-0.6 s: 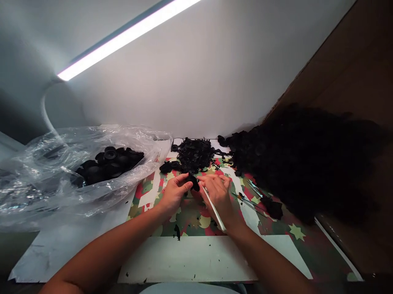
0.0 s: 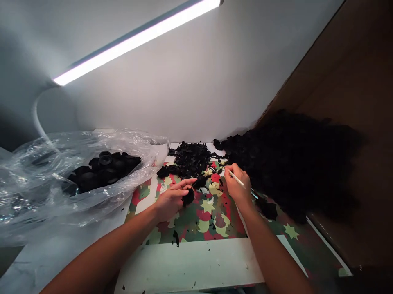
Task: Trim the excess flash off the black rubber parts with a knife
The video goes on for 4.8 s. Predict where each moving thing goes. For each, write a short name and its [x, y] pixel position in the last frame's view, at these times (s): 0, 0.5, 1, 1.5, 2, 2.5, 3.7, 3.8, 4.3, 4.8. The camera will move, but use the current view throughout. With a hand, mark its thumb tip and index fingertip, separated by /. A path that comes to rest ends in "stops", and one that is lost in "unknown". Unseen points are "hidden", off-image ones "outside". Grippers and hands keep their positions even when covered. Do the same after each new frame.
white-handled knife: [238, 180] [227, 195] [201, 203] [191, 205] [226, 194] [214, 196] [221, 189] [224, 189] [200, 190] [200, 179]
round black rubber part with flash: [189, 196] [196, 190] [192, 191] [190, 200] [188, 209] stops
small black rubber part: hidden hidden hidden hidden [185, 180] [187, 180] [191, 182] [190, 179] [189, 189] [192, 184]
left hand: [190, 192]/[195, 181] [196, 194]/[194, 180] [195, 191]/[194, 179] [191, 170]/[184, 168] [182, 171]/[183, 169] [191, 182]/[186, 177] [193, 185]/[186, 180] [193, 184]/[187, 183] [199, 193]/[194, 191] [195, 186]/[187, 193]
right hand: [225, 170]/[224, 175] [205, 184]/[205, 190] [191, 182]/[186, 180] [193, 187]/[184, 177] [207, 173]/[197, 167] [196, 184]/[197, 189] [199, 183]/[204, 190] [203, 181]/[204, 186] [195, 184]/[196, 190] [199, 181]/[198, 184]

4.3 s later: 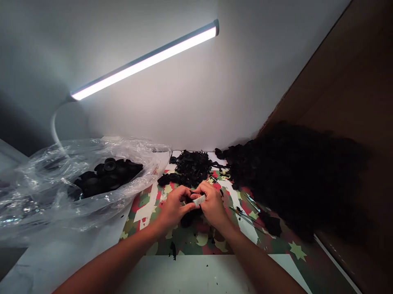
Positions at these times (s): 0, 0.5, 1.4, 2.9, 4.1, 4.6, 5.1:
white-handled knife: [199, 200] [199, 188] [196, 201] hidden [195, 207] [212, 205] [217, 191]
small black rubber part: [188, 198] [191, 193] [190, 193] [188, 192] [186, 185] [194, 192] [191, 192]
left hand: [198, 203]/[193, 201] [194, 196]/[186, 203] [198, 197]/[191, 193] [192, 195]/[187, 189] [188, 189]/[180, 184] [196, 197]/[193, 184] [198, 201]/[197, 184]
right hand: [195, 193]/[195, 200] [198, 191]/[197, 193] [198, 197]/[196, 194] [194, 190]/[194, 197] [198, 194]/[192, 197] [199, 189]/[196, 188] [198, 186]/[199, 198]

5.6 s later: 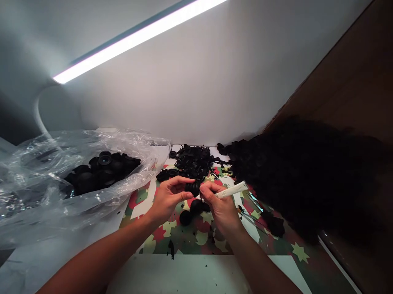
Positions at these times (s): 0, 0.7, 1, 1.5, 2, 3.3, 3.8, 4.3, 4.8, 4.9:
white-handled knife: [228, 192] [223, 188] [237, 194] [205, 219] [197, 213] [217, 188] [216, 186] [202, 196] [204, 195] [200, 191]
small black rubber part: [193, 188] [190, 190] [190, 191] [187, 194] [186, 194] [190, 189] [189, 190] [187, 198] stops
left hand: [195, 195]/[194, 182] [193, 191]/[189, 190] [193, 191]/[191, 191] [193, 194]/[193, 194] [190, 195]/[193, 196] [195, 195]/[194, 183] [194, 192]/[191, 190] [198, 202]/[192, 205] stops
right hand: [202, 186]/[203, 198] [204, 182]/[204, 194] [216, 180]/[205, 182] [201, 194]/[193, 195] [207, 192]/[200, 198] [197, 186]/[197, 196] [199, 185]/[197, 190] [211, 189]/[206, 192] [199, 194]/[197, 200] [201, 192]/[199, 198]

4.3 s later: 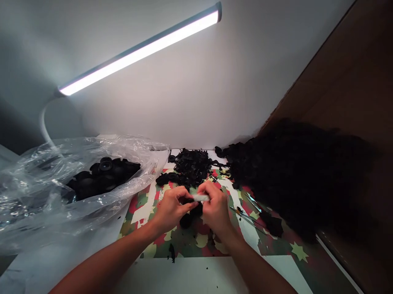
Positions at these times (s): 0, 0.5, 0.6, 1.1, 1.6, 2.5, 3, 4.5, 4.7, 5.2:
white-handled knife: [201, 198] [202, 197] [199, 193] [206, 189] [226, 176] [190, 218] [183, 208] [190, 224] [203, 210] [208, 187]
small black rubber part: [186, 200] [185, 200] [186, 200] [184, 197] [190, 204] [184, 201] [186, 194] [181, 188] [181, 190] hidden
left hand: [196, 203]/[191, 207] [197, 201]/[188, 206] [196, 201]/[189, 205] [195, 197]/[189, 202] [200, 208]/[192, 210] [192, 204]/[184, 208] [186, 205]/[186, 210] [186, 191]/[184, 187] [187, 194]/[184, 187] [168, 179]/[172, 169]
right hand: [209, 191]/[204, 194] [197, 196]/[195, 202] [199, 194]/[197, 200] [197, 192]/[198, 197] [218, 177]/[218, 184] [196, 200]/[189, 206] [198, 206]/[191, 210] [192, 216]/[192, 218] [200, 203]/[198, 206] [206, 189]/[201, 189]

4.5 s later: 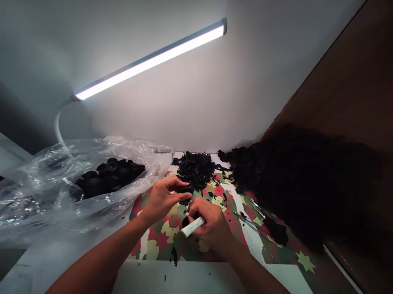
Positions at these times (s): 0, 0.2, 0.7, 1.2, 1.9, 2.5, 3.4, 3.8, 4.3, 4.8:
white-handled knife: [193, 226] [207, 213] [211, 190] [208, 195] [228, 206] [217, 214] [233, 204] [229, 211] [213, 207] [204, 213]
round black rubber part with flash: [187, 223] [187, 223] [187, 223] [187, 223] [193, 196] [188, 193] [190, 192] [194, 192] [194, 198] [191, 203]
left hand: [190, 193]/[188, 189] [191, 196]/[188, 189] [173, 180]/[178, 171] [181, 194]/[185, 176] [197, 198]/[196, 189] [194, 197]/[193, 186] [194, 195]/[190, 187] [196, 201]/[198, 187] [200, 201]/[198, 196] [200, 202]/[196, 205]
right hand: [195, 218]/[195, 220] [203, 206]/[201, 208] [209, 192]/[204, 192] [203, 199]/[208, 206] [208, 192]/[201, 191] [200, 199]/[196, 199] [208, 192]/[208, 200] [212, 192]/[203, 190] [204, 195]/[203, 201] [202, 198]/[199, 204]

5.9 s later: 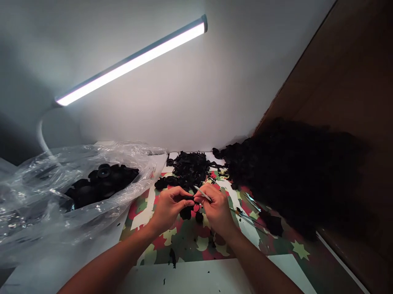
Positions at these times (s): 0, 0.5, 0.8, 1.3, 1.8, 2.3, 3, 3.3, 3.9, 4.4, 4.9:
white-handled knife: [203, 194] [213, 176] [205, 181] [201, 189] [205, 187] [201, 190] [208, 191] [216, 190] [204, 199] [215, 184] [196, 187]
round black rubber part with flash: [186, 203] [195, 211] [190, 200] [190, 194] [201, 208] [195, 205] [188, 199] [187, 196] [186, 199] [187, 203] [189, 202]
left hand: [196, 202]/[193, 200] [198, 209]/[197, 207] [193, 199]/[189, 193] [190, 194]/[189, 180] [171, 175]/[171, 179] [177, 179]/[174, 183] [196, 207]/[195, 190] [191, 199]/[189, 190] [194, 200]/[189, 200] [197, 207]/[190, 209] [198, 206]/[191, 207]
right hand: [199, 194]/[197, 201] [207, 188]/[206, 190] [200, 191]/[201, 194] [192, 198]/[192, 196] [198, 195]/[201, 203] [204, 189]/[200, 196] [193, 194]/[196, 205] [196, 191]/[202, 204] [200, 196]/[193, 200] [206, 186]/[206, 193] [198, 198]/[197, 201]

